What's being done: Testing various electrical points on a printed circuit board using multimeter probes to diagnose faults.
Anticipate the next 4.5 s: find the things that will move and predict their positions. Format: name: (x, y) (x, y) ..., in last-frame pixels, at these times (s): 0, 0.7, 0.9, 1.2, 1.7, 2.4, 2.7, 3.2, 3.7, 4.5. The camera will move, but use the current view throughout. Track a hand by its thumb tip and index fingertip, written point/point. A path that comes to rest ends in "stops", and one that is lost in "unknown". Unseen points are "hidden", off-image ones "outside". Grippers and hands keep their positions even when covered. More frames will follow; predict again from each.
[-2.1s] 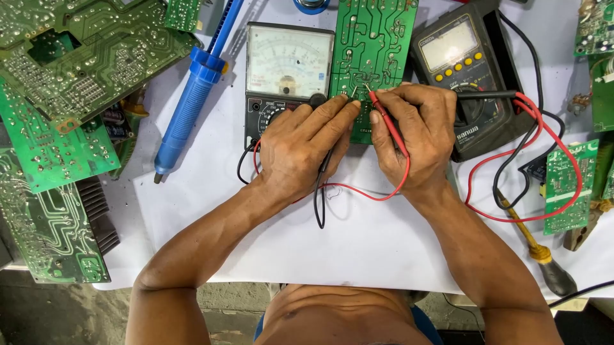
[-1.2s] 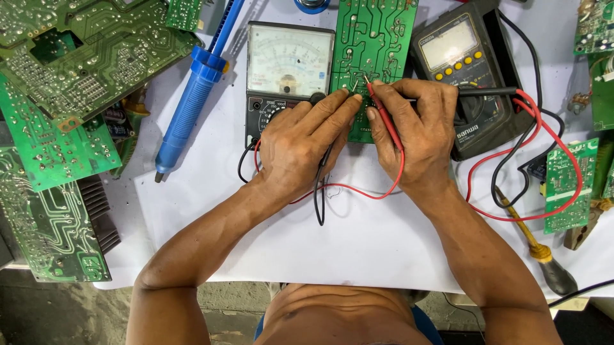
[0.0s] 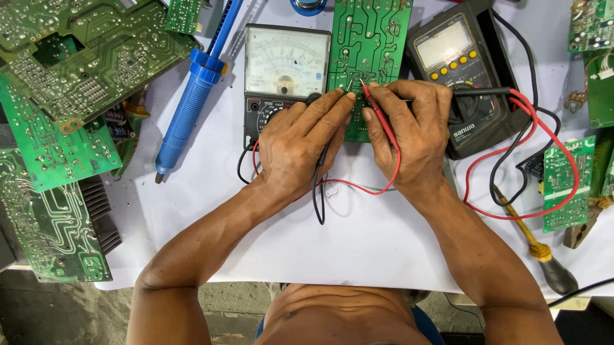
red multimeter probe: (381, 117) (369, 150) (364, 157) (352, 156) (360, 176) (362, 174) stops
black probe with black lead: (326, 147) (325, 159) (321, 165) (314, 165) (319, 183) stops
black probe with red lead: (472, 92) (472, 92) (472, 92) (456, 103) (457, 141) (439, 119) (393, 151) (388, 149) (387, 146) (392, 144)
left hand: (344, 112)/(355, 95) (347, 131)/(360, 101) (344, 133)/(350, 106) (338, 130)/(342, 113) (355, 149)/(361, 133) stops
right hand: (366, 106)/(369, 85) (349, 138)/(357, 119) (342, 157)/(351, 124) (446, 101)/(464, 71) (440, 124)/(493, 136) (414, 107)/(438, 99) (365, 119)/(374, 121) (367, 112)/(372, 118) (366, 108)/(372, 112) (367, 111)/(373, 114)

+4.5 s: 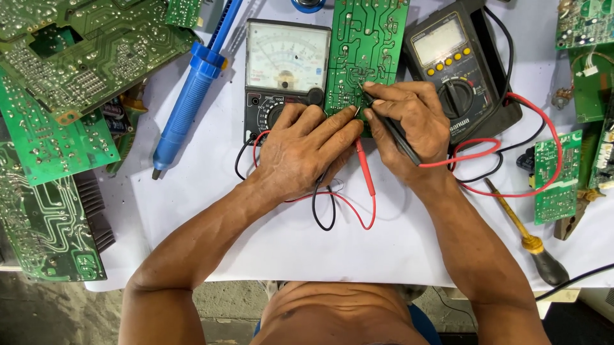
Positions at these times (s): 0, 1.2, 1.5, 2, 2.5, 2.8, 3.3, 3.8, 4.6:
black probe with red lead: (395, 132) (400, 129) (393, 129) (390, 129) (389, 129) (397, 138) (404, 143) (410, 144) (413, 139)
right hand: (367, 104)/(373, 107) (372, 101)/(377, 106) (370, 100)/(375, 105) (364, 102)/(372, 102) (366, 103)/(375, 104) (372, 113)/(380, 115) (381, 118)/(390, 119) (382, 121)/(393, 123) (384, 118)/(394, 118)

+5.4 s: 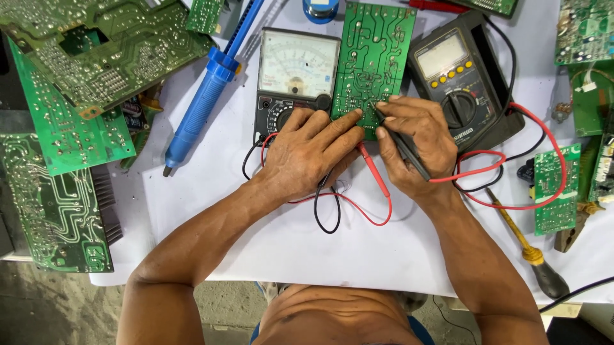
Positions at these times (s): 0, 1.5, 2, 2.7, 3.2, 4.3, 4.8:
red multimeter probe: (372, 169) (371, 172) (365, 171) (346, 175) stops
black probe with red lead: (403, 147) (404, 153) (405, 153) (400, 160) (404, 153) (404, 152) (405, 148)
left hand: (359, 145)/(364, 130) (358, 148)/(362, 133) (353, 149)/(360, 135) (360, 157)/(355, 141) (357, 154)/(363, 134) stops
right hand: (377, 123)/(385, 124) (376, 130)/(385, 132) (377, 131)/(383, 129) (368, 138)/(366, 134) (371, 130)/(370, 122) (371, 132)/(369, 125) (375, 124)/(372, 116)

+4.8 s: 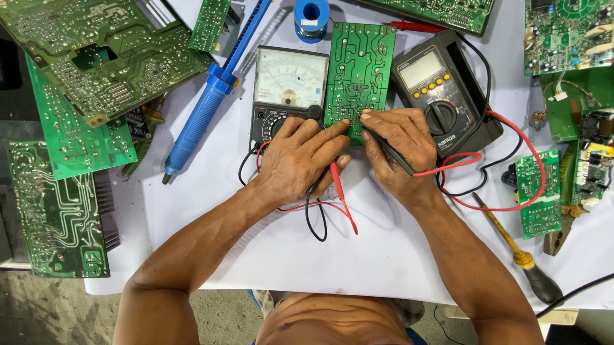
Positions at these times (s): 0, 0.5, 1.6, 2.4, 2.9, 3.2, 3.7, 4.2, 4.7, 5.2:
right hand: (362, 129)/(359, 121) (360, 130)/(357, 120) (356, 129)/(352, 121) (357, 126)/(354, 119) (354, 128)/(353, 119) (355, 133)/(353, 125) (351, 129)/(349, 120) (350, 132)/(346, 118) (351, 131)/(348, 118) (356, 129)/(355, 120)

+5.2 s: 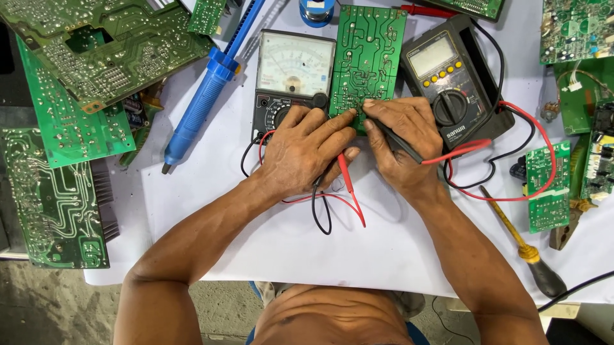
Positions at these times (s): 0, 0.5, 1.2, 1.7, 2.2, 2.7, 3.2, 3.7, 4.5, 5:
red multimeter probe: (344, 170) (344, 170) (345, 171) (346, 171) (346, 170) (344, 171) (309, 302) (323, 336) (323, 337) (281, 148)
black probe with black lead: (319, 178) (320, 179) (320, 179) (320, 180) (319, 179) (318, 180) (306, 284) (324, 319) (322, 314) (279, 160)
left hand: (358, 150)/(355, 135) (356, 150)/(354, 136) (357, 152)/(355, 136) (356, 151)/(355, 134) (357, 151)/(355, 135) (356, 149)/(354, 135) (341, 279)/(375, 238) (331, 344)/(399, 296) outside/(394, 288) (314, 127)/(331, 115)

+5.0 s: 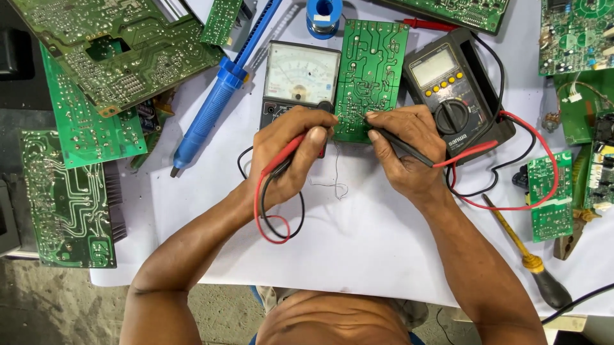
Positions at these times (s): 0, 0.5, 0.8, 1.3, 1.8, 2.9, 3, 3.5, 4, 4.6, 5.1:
red multimeter probe: (286, 152) (316, 168) (320, 177) (326, 179) stops
black probe with black lead: (284, 164) (307, 175) (311, 182) (318, 180) stops
left hand: (319, 132)/(335, 121) (346, 141)/(348, 132) (349, 148)/(351, 141) stops

